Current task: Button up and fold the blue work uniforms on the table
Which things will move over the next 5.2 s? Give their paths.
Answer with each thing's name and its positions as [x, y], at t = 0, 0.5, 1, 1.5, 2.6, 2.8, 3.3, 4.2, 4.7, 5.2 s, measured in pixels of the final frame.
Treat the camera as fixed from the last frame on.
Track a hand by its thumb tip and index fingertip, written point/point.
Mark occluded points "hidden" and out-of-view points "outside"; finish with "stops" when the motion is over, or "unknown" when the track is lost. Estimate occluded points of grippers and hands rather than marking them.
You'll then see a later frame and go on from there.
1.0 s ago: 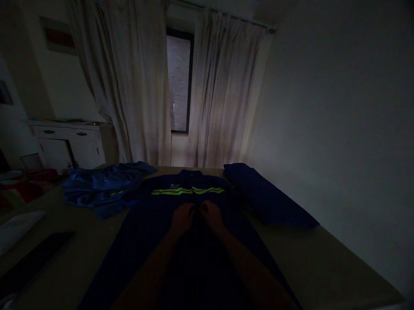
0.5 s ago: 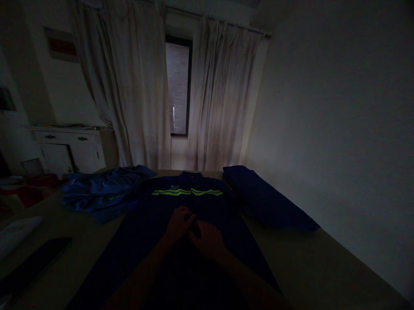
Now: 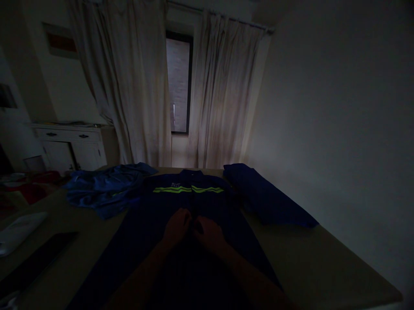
left hand: [188, 217]/[190, 219] [188, 218]/[189, 220] [191, 214]/[193, 215] [192, 212]/[195, 218] [190, 217]/[189, 224] [188, 216]/[188, 222] [189, 213]/[188, 219] [196, 236]/[198, 221] [185, 243]/[188, 237] [188, 247]/[190, 242]
right hand: [192, 229]/[195, 227] [192, 230]/[193, 226] [194, 230]/[193, 227] [196, 224]/[194, 225] [187, 248]/[188, 239] [186, 249]/[187, 242] [189, 243]/[188, 242] [219, 210]/[216, 204] [195, 237]/[194, 238] [192, 244]/[193, 244]

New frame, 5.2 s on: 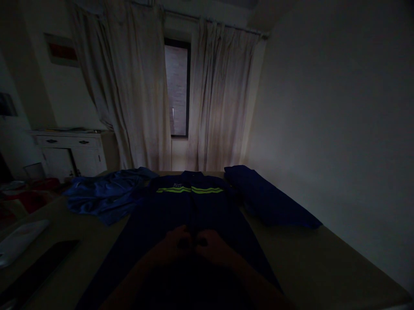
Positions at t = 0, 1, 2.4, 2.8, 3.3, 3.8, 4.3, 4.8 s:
left hand: [191, 251]/[193, 246] [187, 254]/[190, 252] [191, 242]/[189, 243] [191, 248]/[190, 247] [187, 255]/[190, 255] [187, 255]/[189, 256] [186, 255]/[187, 256] [190, 253]/[188, 254]
right hand: [195, 247]/[196, 248] [195, 253]/[195, 247] [200, 239]/[200, 233] [197, 253]/[198, 249] [196, 254]/[195, 247] [197, 253]/[195, 251] [198, 249]/[193, 252] [192, 256]/[191, 252]

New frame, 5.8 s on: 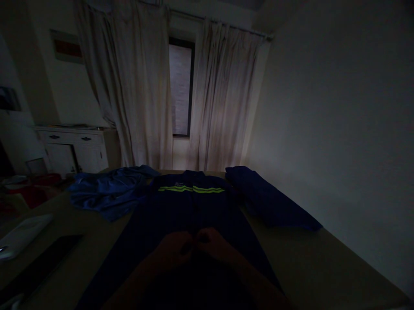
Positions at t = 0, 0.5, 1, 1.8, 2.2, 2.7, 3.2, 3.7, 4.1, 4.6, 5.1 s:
navy work jacket with yellow reflective stripes: [194, 232] [192, 242] [198, 246] [198, 249] stops
left hand: [188, 251]/[188, 250] [197, 274]/[202, 265] [198, 233]/[200, 235] [195, 240]/[199, 238] [196, 240]/[206, 235] [195, 239]/[202, 237] [195, 238]/[202, 237] [195, 238]/[200, 240] [198, 236]/[196, 240] [198, 241]/[195, 242] [195, 240]/[194, 239]
right hand: [198, 245]/[193, 244] [192, 236]/[199, 233] [205, 232]/[204, 236] [201, 236]/[201, 238] [201, 240]/[202, 241] [199, 238]/[200, 237] [199, 240]/[200, 236] [203, 241]/[200, 237] [201, 239]/[199, 236] [199, 241]/[198, 239] [199, 237]/[197, 236]

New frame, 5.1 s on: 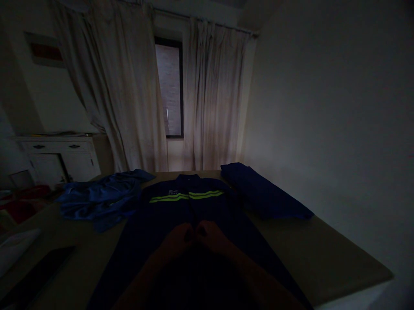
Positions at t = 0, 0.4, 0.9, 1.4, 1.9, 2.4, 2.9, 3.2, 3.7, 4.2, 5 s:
left hand: [194, 240]/[192, 239] [193, 240]/[194, 237] [194, 240]/[193, 238] [194, 240]/[193, 238] [194, 241]/[193, 239] [195, 240]/[195, 236] [194, 240]/[195, 236] [198, 239]/[198, 235] [188, 228]/[190, 218] [189, 217]/[192, 218] [188, 217]/[192, 215]
right hand: [197, 236]/[195, 235] [196, 232]/[195, 235] [196, 232]/[195, 233] [197, 233]/[196, 234] [195, 235]/[196, 236] [196, 235]/[196, 235] [198, 232]/[197, 235] [201, 229]/[197, 227] [195, 216]/[194, 215] stops

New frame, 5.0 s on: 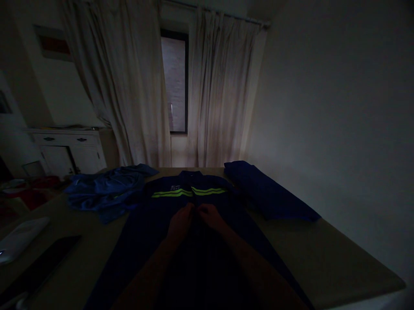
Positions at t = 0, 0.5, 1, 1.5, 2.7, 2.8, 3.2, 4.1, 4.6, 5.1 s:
navy work jacket with yellow reflective stripes: [198, 242] [196, 241] [197, 241] [190, 251] [186, 223] [186, 222] [184, 225] [185, 224] [183, 228] [187, 229]
left hand: [190, 213]/[194, 211] [191, 212]/[193, 213] [190, 211]/[190, 209] [177, 210]/[178, 208] [149, 188]/[152, 187] [143, 196]/[150, 195] [134, 190]/[136, 189] [150, 172]/[152, 176] [144, 214]/[146, 209] [172, 203]/[169, 194]
right hand: [198, 211]/[194, 212] [196, 212]/[195, 212] [201, 205]/[197, 203] [199, 211]/[202, 212] [221, 188]/[218, 188] [226, 194]/[223, 194] [185, 188]/[181, 181] [169, 187]/[163, 192] [167, 195]/[167, 189] [185, 191]/[184, 182]

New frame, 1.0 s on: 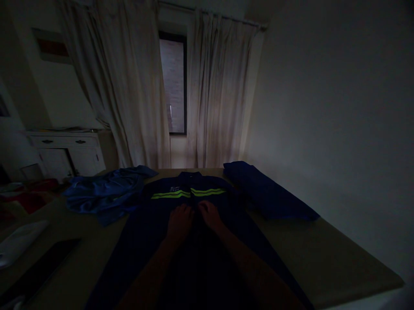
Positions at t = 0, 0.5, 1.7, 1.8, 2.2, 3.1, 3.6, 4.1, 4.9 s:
navy work jacket with yellow reflective stripes: [197, 243] [190, 253] [186, 224] [186, 223] [184, 226] [184, 226] [183, 229] [187, 231] [191, 233]
left hand: [190, 212]/[190, 210] [177, 212]/[177, 209] [149, 190]/[152, 189] [143, 198]/[150, 197] [134, 192]/[136, 191] [149, 174]/[151, 178] [144, 216]/[146, 211] [171, 204]/[169, 195] [219, 190]/[219, 179]
right hand: [201, 206]/[197, 204] [199, 213]/[202, 213] [220, 189]/[217, 188] [225, 194]/[222, 194] [185, 189]/[181, 182] [168, 189]/[163, 194] [167, 197]/[166, 191] [184, 192]/[184, 183] [244, 193]/[238, 191]

